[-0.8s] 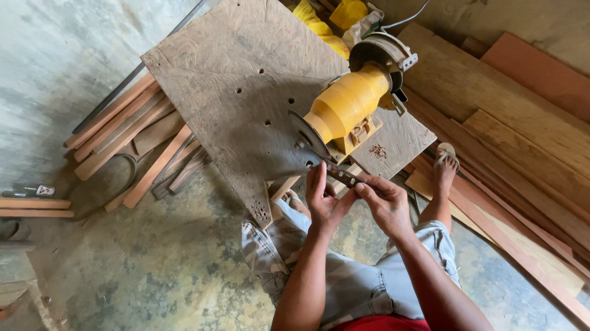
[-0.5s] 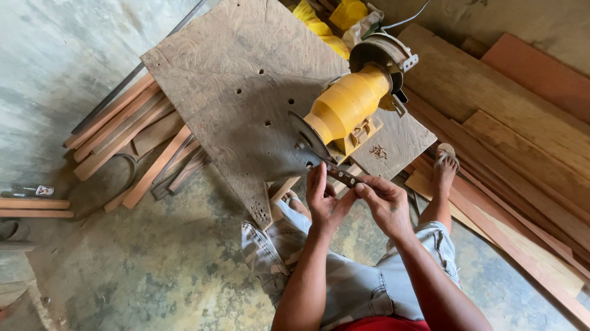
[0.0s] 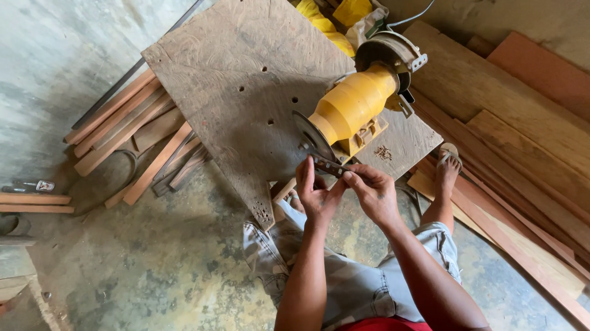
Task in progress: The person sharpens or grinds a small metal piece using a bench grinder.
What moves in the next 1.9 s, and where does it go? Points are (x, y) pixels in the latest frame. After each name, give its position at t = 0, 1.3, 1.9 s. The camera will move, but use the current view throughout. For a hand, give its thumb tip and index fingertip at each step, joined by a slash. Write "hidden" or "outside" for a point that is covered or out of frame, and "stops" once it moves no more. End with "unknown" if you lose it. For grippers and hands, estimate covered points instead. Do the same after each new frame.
small dark metal blade with holes: (331, 167) (337, 169) (348, 176)
left hand: (345, 176)/(311, 154) (350, 178)/(318, 154) (362, 187)/(328, 159)
right hand: (349, 176)/(347, 171) (355, 179)/(352, 173) (366, 188)/(362, 182)

